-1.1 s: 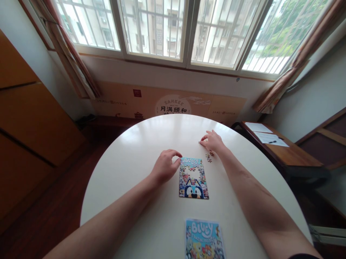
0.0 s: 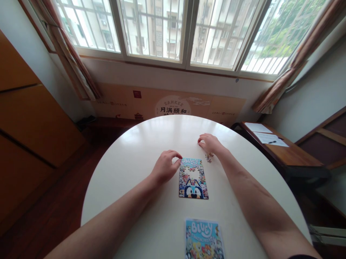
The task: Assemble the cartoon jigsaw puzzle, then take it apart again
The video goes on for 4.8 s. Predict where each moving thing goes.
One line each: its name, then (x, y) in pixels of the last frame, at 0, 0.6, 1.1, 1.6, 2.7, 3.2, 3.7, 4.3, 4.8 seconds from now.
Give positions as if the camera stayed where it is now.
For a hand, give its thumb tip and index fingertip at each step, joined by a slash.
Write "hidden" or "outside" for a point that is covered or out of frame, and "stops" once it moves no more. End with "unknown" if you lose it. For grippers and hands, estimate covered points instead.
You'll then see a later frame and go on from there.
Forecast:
small jigsaw puzzle piece: (200, 142) (197, 148) (193, 148) (191, 162) (196, 172) (195, 174) (193, 175) stops
left hand: (180, 160)/(182, 161) (180, 160)/(182, 161) (180, 159)/(183, 159) (190, 164)/(190, 165) (193, 169)/(195, 173) (192, 171)/(192, 174) (187, 171)/(188, 169) (187, 175)/(189, 175) (186, 173)/(190, 175)
right hand: (200, 143)/(198, 144) (199, 151)/(199, 151) (193, 148)/(193, 149) (193, 159)/(194, 161) (201, 173)/(195, 172) (200, 174)/(196, 177) (198, 177)/(194, 179) (198, 179)/(194, 181) (210, 163)/(205, 167)

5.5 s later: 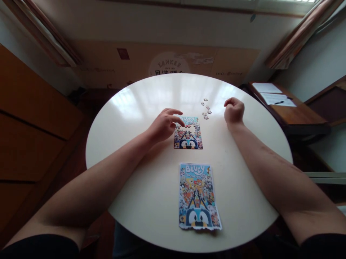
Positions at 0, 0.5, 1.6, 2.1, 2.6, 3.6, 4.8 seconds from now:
small jigsaw puzzle piece: (210, 112) (210, 112) (208, 111) (213, 115) (219, 124) (212, 118) (184, 124)
left hand: (172, 125)/(183, 128) (160, 117)/(164, 113) (158, 114)/(162, 112) (160, 115)/(165, 114) (164, 117)/(169, 118) (168, 121)/(181, 122) (183, 126)/(184, 123)
right hand: (229, 108)/(224, 107) (228, 111)/(225, 107) (213, 113)/(207, 113) (214, 117)/(212, 115) (223, 127)/(220, 127) (215, 122)/(213, 120) (185, 124)/(185, 123)

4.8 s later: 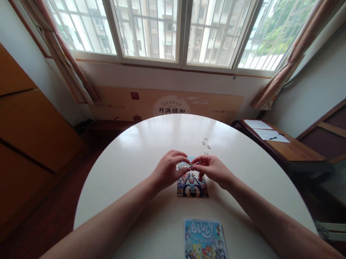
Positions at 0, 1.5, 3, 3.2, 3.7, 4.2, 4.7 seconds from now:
small jigsaw puzzle piece: (191, 166) (190, 171) (194, 171) stops
left hand: (189, 169)/(190, 166) (186, 178)/(185, 163) (187, 182)/(194, 173) (188, 182)/(194, 173) (188, 176)/(189, 162) (190, 175)/(188, 160) (188, 169)/(187, 155)
right hand: (192, 168)/(191, 165) (195, 173)/(191, 174) (222, 145)/(219, 142) (220, 147)/(216, 144) (214, 153)/(209, 151) (210, 152)/(208, 153) (207, 155)/(209, 154)

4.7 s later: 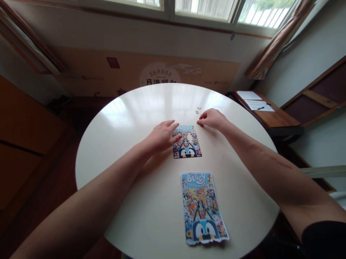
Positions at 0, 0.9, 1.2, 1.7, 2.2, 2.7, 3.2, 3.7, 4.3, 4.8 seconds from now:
small jigsaw puzzle piece: (199, 122) (194, 131) (189, 140) (189, 143) (190, 143) (191, 142) (192, 138) (188, 135) (197, 125) (189, 134)
left hand: (181, 136)/(178, 125) (177, 129)/(181, 128) (186, 138)/(188, 136) (190, 142)/(192, 143) (189, 142)/(189, 144) (188, 139)/(189, 141) (191, 140)/(189, 142) (190, 136)/(187, 140) (185, 133)/(183, 135) (181, 140)/(182, 135)
right hand: (198, 123)/(200, 123) (194, 132)/(191, 127) (190, 141)/(185, 129) (191, 146)/(188, 118) (193, 143)/(190, 116) (197, 144)/(193, 114) (197, 138)/(195, 115) (193, 137)/(190, 136) (201, 128)/(196, 127) (193, 134)/(188, 135)

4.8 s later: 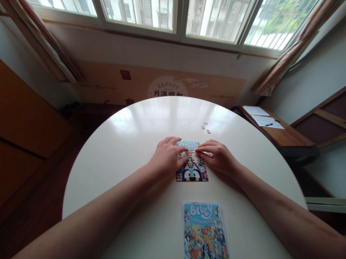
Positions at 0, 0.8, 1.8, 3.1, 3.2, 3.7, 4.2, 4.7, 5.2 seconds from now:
small jigsaw puzzle piece: (205, 124) (205, 124) (205, 124) (206, 124) (207, 124) (209, 125) (188, 140) (184, 143) (183, 151)
left hand: (187, 158)/(188, 152) (187, 159)/(189, 150) (192, 164)/(194, 152) (166, 130)/(172, 128) (167, 131)/(173, 129) (167, 131)/(174, 130) (182, 140)/(183, 144) (182, 143)/(181, 151) (176, 142)/(178, 143)
right hand: (200, 153)/(195, 153) (209, 146)/(200, 142) (218, 140)/(213, 130) (206, 127)/(207, 125) (207, 127)/(207, 124) (207, 129)/(211, 127) (192, 138)/(192, 137) (189, 145)/(187, 143) (187, 150)/(183, 151)

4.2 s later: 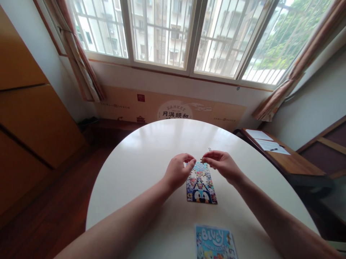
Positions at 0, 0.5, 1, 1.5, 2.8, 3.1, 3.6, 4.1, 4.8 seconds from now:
small jigsaw puzzle piece: (202, 160) (199, 163) (197, 170) (192, 172) (199, 171) (200, 172) (200, 172) (200, 172) hidden
small jigsaw puzzle piece: (215, 153) (215, 153) (215, 153) (215, 153) (215, 153) (216, 154) (224, 158) (224, 170) (203, 165)
left hand: (194, 160)/(195, 163) (195, 163)/(194, 170) (189, 161)/(189, 162) (187, 169)/(190, 170) (185, 172)/(196, 172) (185, 170)/(197, 170) (190, 161)/(196, 158) (188, 158)/(193, 156) (201, 170)/(201, 169)
right hand: (204, 159)/(203, 158) (201, 165)/(199, 163) (198, 170)/(195, 170) (196, 173)/(193, 174) (222, 155)/(216, 151) (219, 156)/(215, 152) (226, 161)/(223, 159) (227, 172)/(223, 170) (204, 166)/(202, 162)

